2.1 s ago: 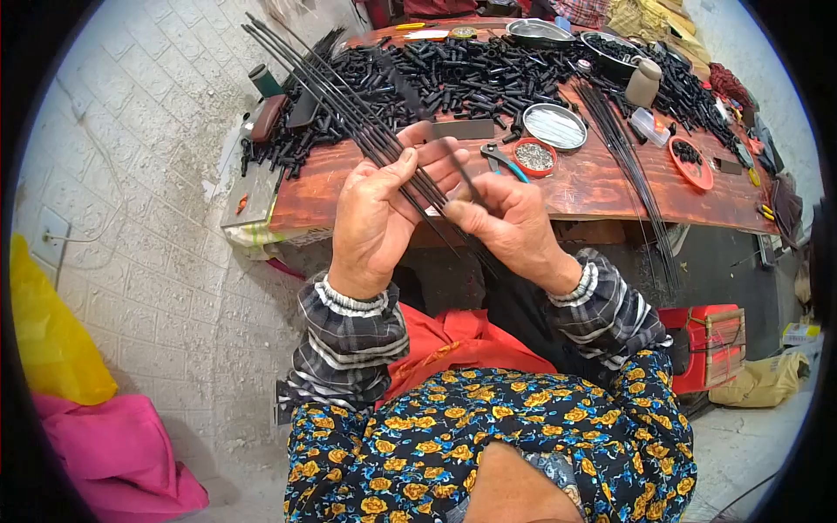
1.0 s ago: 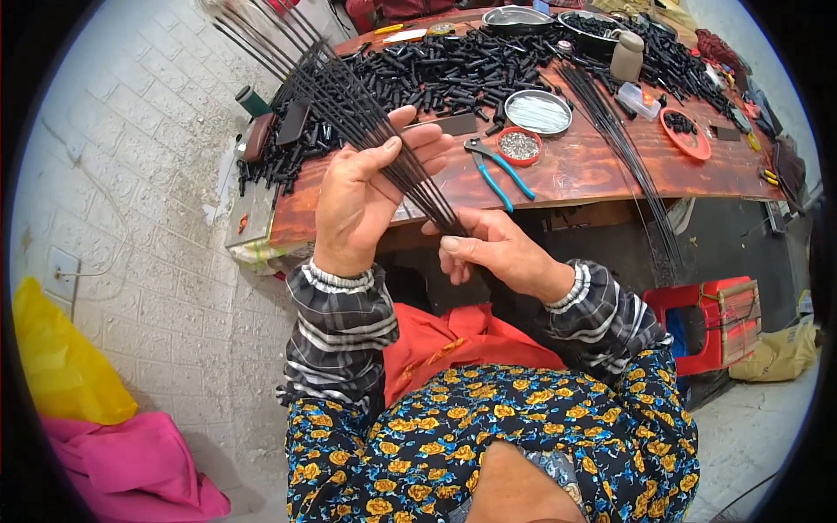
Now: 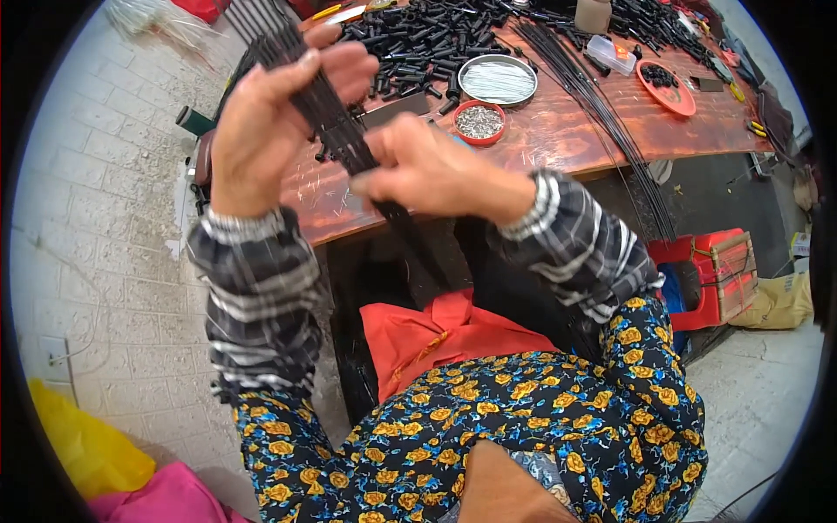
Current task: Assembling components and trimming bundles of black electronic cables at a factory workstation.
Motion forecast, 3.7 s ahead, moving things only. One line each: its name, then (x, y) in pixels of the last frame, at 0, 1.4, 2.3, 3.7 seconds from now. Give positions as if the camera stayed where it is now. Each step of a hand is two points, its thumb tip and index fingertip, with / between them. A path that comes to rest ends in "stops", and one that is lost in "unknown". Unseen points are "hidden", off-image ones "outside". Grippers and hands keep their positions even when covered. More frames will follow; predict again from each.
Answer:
bundle of thin black rods: (333, 124) (373, 194) (387, 173) (394, 185)
left hand: (310, 51)/(335, 35) (316, 135)/(337, 115) (345, 115)/(363, 103) (381, 102)/(400, 97)
right hand: (361, 187)/(366, 186) (430, 248)/(430, 244) (504, 71)/(500, 71) (432, 73)/(387, 79)

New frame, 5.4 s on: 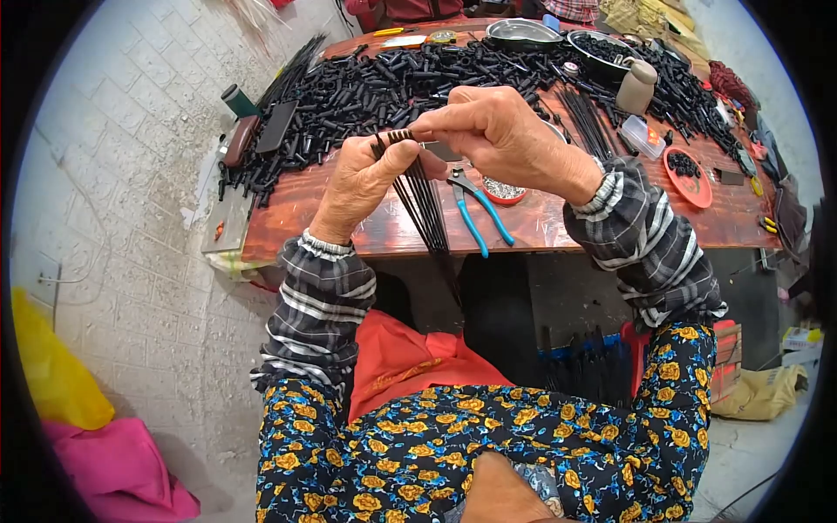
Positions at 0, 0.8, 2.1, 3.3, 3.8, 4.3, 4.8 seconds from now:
bundle of thin black rods: (425, 216) (406, 232) (410, 221) (415, 219) (414, 218) (401, 221) (397, 218)
thin silver wire: (411, 133) (390, 141) (380, 142) (382, 138) (398, 132) (399, 133) hidden
left hand: (416, 142)/(434, 159) (399, 157)/(423, 155) (395, 151)/(421, 164) (400, 149)/(422, 163) (417, 149)/(433, 151) (403, 144)/(421, 145) (382, 133)/(389, 160)
right hand: (446, 131)/(417, 129) (430, 136)/(388, 130) (434, 141)/(384, 134) (441, 132)/(388, 127) (428, 127)/(385, 109) (429, 138)/(430, 117) (366, 230)/(363, 171)

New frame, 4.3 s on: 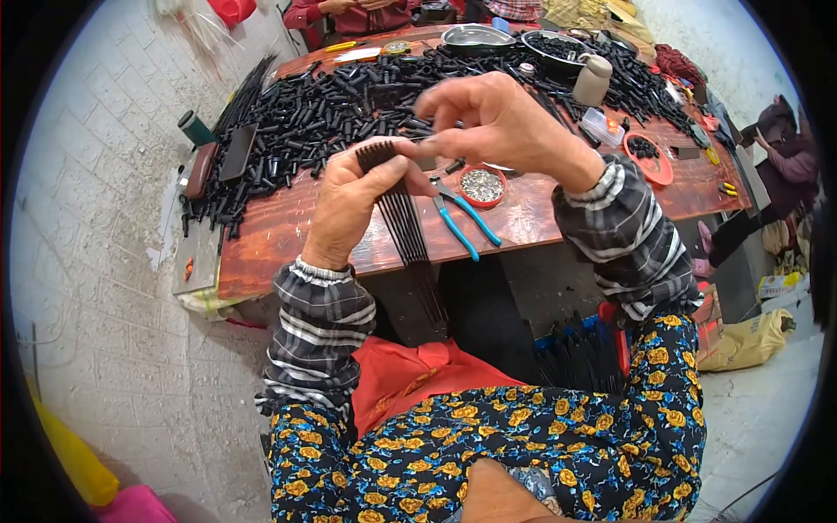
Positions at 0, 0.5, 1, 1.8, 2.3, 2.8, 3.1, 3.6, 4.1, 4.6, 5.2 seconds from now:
bundle of thin black rods: (408, 238) (394, 235) (387, 223) (393, 242) (417, 282) (411, 255) (419, 278) (417, 271) (415, 265) hidden hidden
thin silver wire: (399, 146) hidden hidden (407, 325) (415, 363) (426, 284) (455, 391) (424, 347) (398, 307) hidden hidden
left hand: (405, 158)/(421, 158) (385, 147)/(390, 176) (327, 161)/(375, 148) (423, 229)/(415, 189) (429, 227)/(409, 185) (436, 228)/(416, 186) (436, 229)/(416, 188) unknown
right hand: (432, 151)/(429, 129) (359, 250)/(348, 189) (369, 263)/(338, 177) (396, 299)/(391, 286) (486, 197)/(480, 186) (522, 146)/(523, 142) (487, 142)/(484, 138) (433, 157)/(415, 153) (431, 152)/(411, 152) stops

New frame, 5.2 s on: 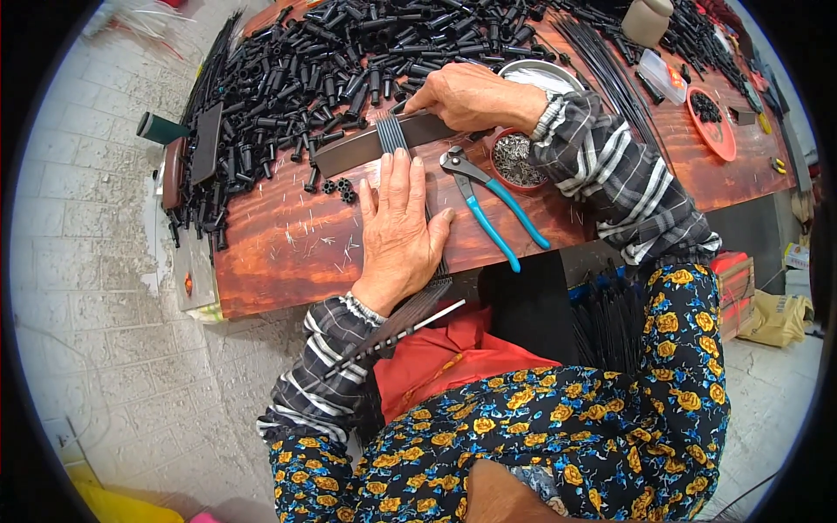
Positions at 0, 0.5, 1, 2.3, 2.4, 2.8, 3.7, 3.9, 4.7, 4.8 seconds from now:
thin silver wire: hidden (395, 366) (374, 410) (400, 374) (402, 371) (398, 358) (407, 369) (396, 324) (387, 346) (385, 348)
right hand: (436, 111)/(405, 116) (436, 100)/(414, 103) (425, 107)/(407, 111) (419, 110)/(402, 114) (416, 109)/(397, 112) (419, 105)/(403, 105) (382, 110)/(361, 102) (401, 94)/(385, 73) (531, 80)/(535, 78) (523, 73)/(528, 71)

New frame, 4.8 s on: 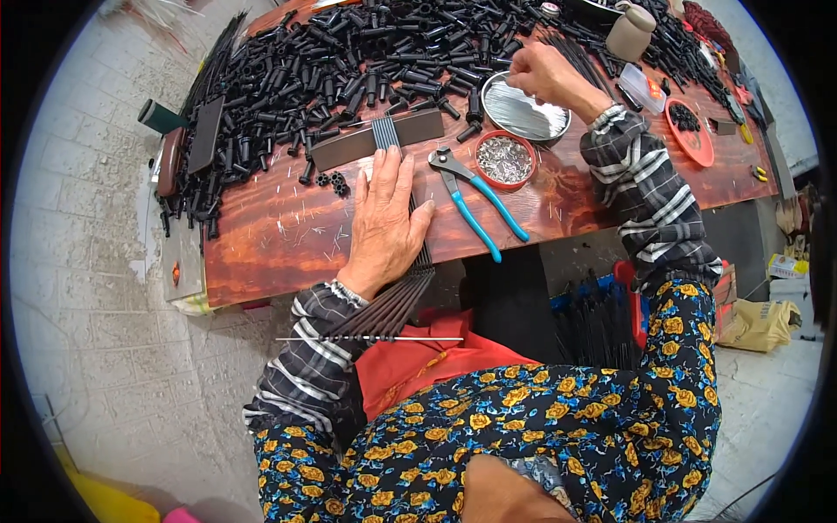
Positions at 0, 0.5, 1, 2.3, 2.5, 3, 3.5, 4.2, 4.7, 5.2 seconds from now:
thin silver wire: (370, 339) (364, 361) (360, 363) (368, 391) (369, 391) (371, 392) (374, 394) hidden hidden hidden
thin silver wire: (510, 81) (402, 107) (435, 100) (403, 112) (397, 114) (396, 114) (393, 114) (385, 117) stops
right hand: (510, 84)/(514, 82) (427, 105)/(415, 102) (461, 92)/(453, 91) (434, 110)/(408, 105) (430, 111)/(407, 104) (431, 110)/(409, 106) (436, 92)/(401, 100) (422, 103)/(389, 105) (420, 104)/(391, 107) (405, 101)/(383, 98)

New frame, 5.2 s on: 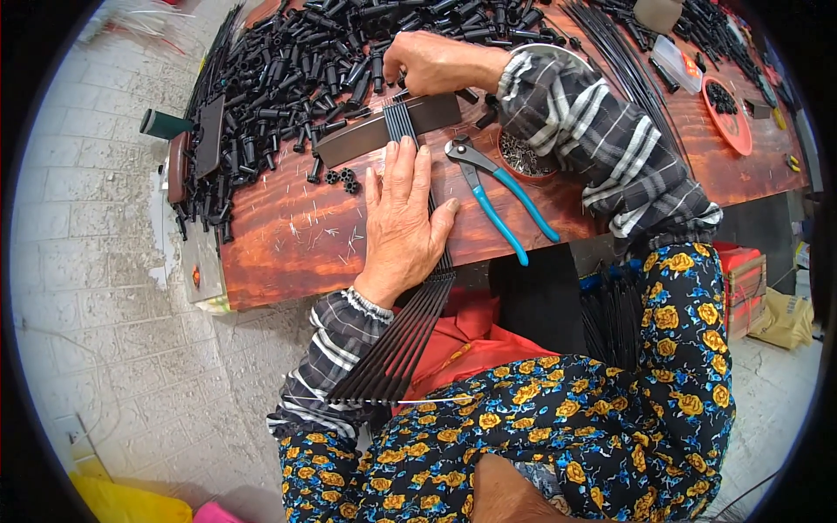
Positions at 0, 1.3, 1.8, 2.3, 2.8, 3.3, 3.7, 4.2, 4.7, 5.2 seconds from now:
bundle of thin black rods: hidden (417, 282) (401, 367) (363, 232) (406, 243) (471, 223) (414, 299) (407, 364) (404, 400) (469, 413)
thin silver wire: hidden hidden (446, 398) (426, 289) (509, 265) (483, 274) (461, 282) (431, 293) (404, 321) (419, 314)
thin silver wire: (392, 102) hidden hidden (419, 240) (490, 225) (504, 167) (406, 273) (413, 285) (401, 313) (435, 297)
right hand: (414, 83)/(390, 81) (91, 142)/(134, 202) unknown

